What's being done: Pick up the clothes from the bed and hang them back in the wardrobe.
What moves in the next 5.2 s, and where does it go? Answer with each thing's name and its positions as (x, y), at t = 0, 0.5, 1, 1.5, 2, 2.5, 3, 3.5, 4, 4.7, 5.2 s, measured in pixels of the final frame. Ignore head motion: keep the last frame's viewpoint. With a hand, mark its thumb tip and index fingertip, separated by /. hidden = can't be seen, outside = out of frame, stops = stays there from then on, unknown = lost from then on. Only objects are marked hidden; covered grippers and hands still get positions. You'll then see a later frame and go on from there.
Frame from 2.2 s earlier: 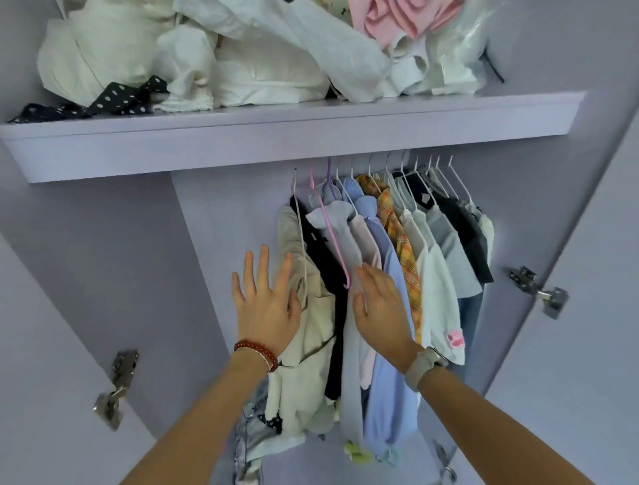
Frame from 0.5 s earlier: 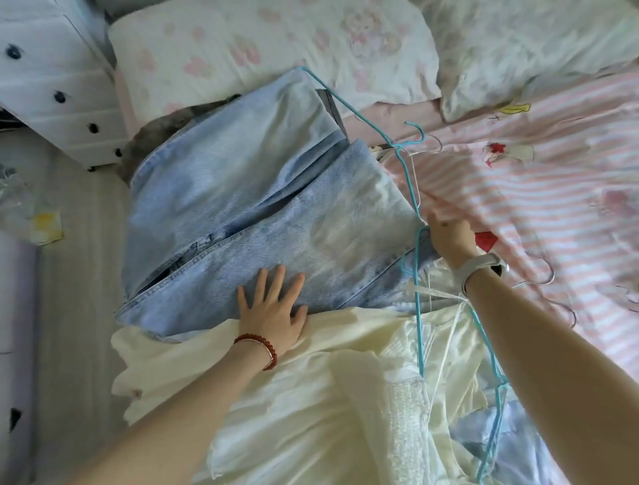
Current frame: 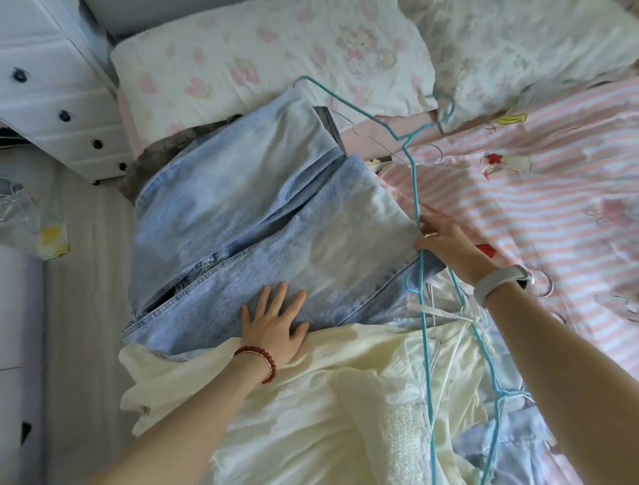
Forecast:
blue jeans on a teal hanger: (275, 225) (271, 226) (201, 249) hidden hidden hidden hidden hidden hidden hidden hidden
left hand: (306, 318)/(302, 286) (286, 314)/(282, 287) (78, 161)/(9, 69) unknown
right hand: (415, 245)/(410, 224) (406, 169)/(389, 169) (335, 100)/(366, 164) unknown

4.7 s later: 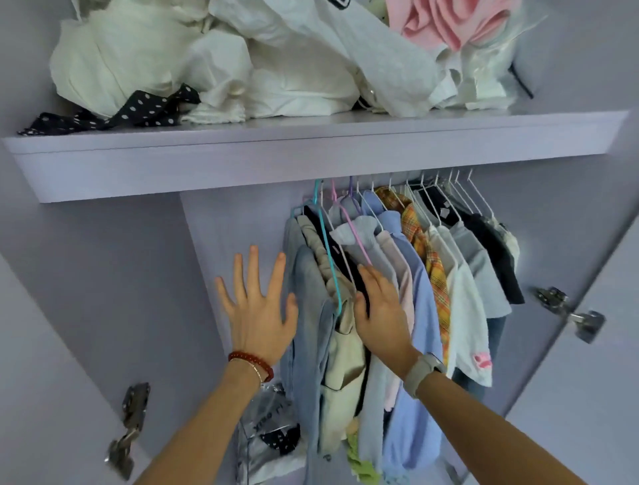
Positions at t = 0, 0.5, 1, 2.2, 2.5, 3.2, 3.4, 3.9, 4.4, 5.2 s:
left hand: (288, 291)/(279, 253) outside/(590, 472) outside outside outside unknown
right hand: (361, 293)/(361, 269) outside unknown

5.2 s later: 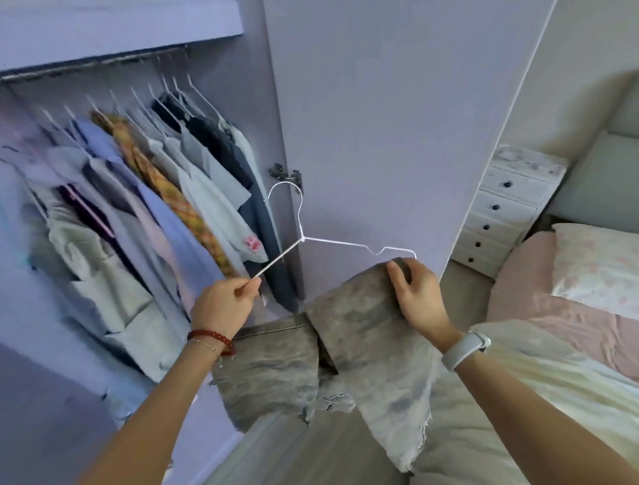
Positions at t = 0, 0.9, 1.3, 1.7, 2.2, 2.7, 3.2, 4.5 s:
camouflage shorts on a white hanger: (334, 355) (92, 377) (72, 402) outside outside outside outside outside
left hand: (256, 274)/(256, 298) outside outside outside outside outside outside outside
right hand: (389, 262)/(388, 273) (194, 255)/(188, 246) (71, 297)/(90, 308) (3, 307)/(7, 328) outside outside (71, 217)/(67, 196) outside

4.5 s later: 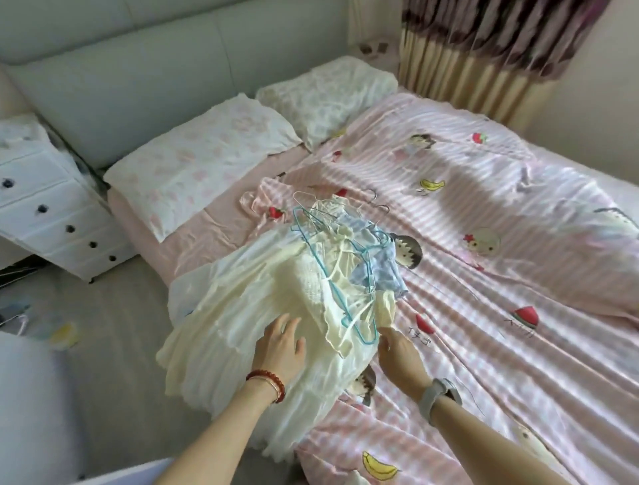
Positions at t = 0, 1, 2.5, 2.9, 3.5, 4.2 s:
white strappy dress on a teal hanger: (295, 340) (308, 310) outside outside hidden hidden
left hand: (299, 332)/(297, 310) (303, 288)/(286, 282) outside outside unknown
right hand: (384, 336)/(376, 329) (394, 254)/(391, 255) (162, 413)/(193, 433) outside unknown

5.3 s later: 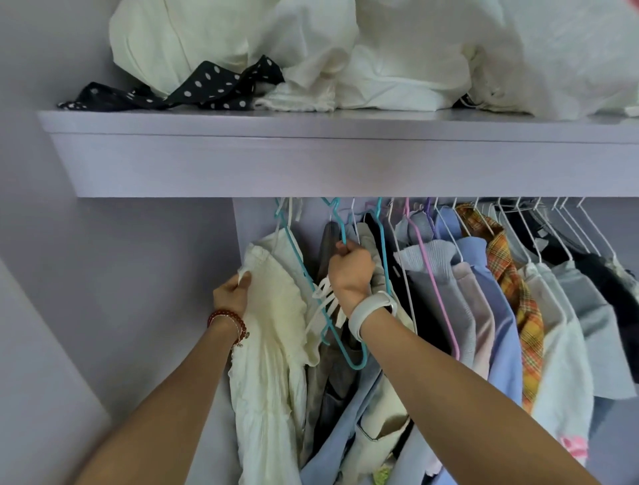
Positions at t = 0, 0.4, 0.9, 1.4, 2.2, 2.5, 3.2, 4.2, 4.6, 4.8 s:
white strappy dress on a teal hanger: (275, 350) (280, 368) (297, 396) stops
left hand: (248, 273)/(245, 274) (243, 283)/(244, 280) (273, 290)/(267, 275) (563, 428)/(556, 381) unknown
right hand: (343, 253)/(339, 245) (351, 253)/(344, 258) (349, 269)/(350, 239) outside unknown

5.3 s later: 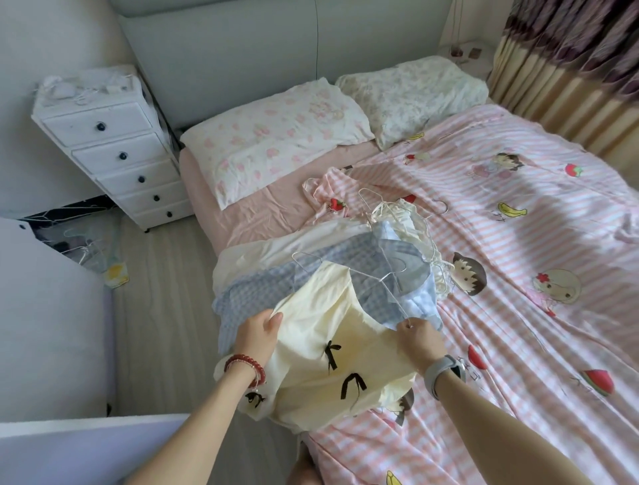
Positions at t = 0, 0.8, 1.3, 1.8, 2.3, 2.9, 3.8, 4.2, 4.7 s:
cream dress with black bows on a white hanger: (324, 355) (310, 384) outside outside hidden hidden hidden hidden hidden
left hand: (277, 312)/(264, 329) (239, 368)/(226, 390) outside outside unknown
right hand: (405, 329)/(401, 339) (389, 364)/(383, 366) (256, 464)/(280, 461) outside unknown

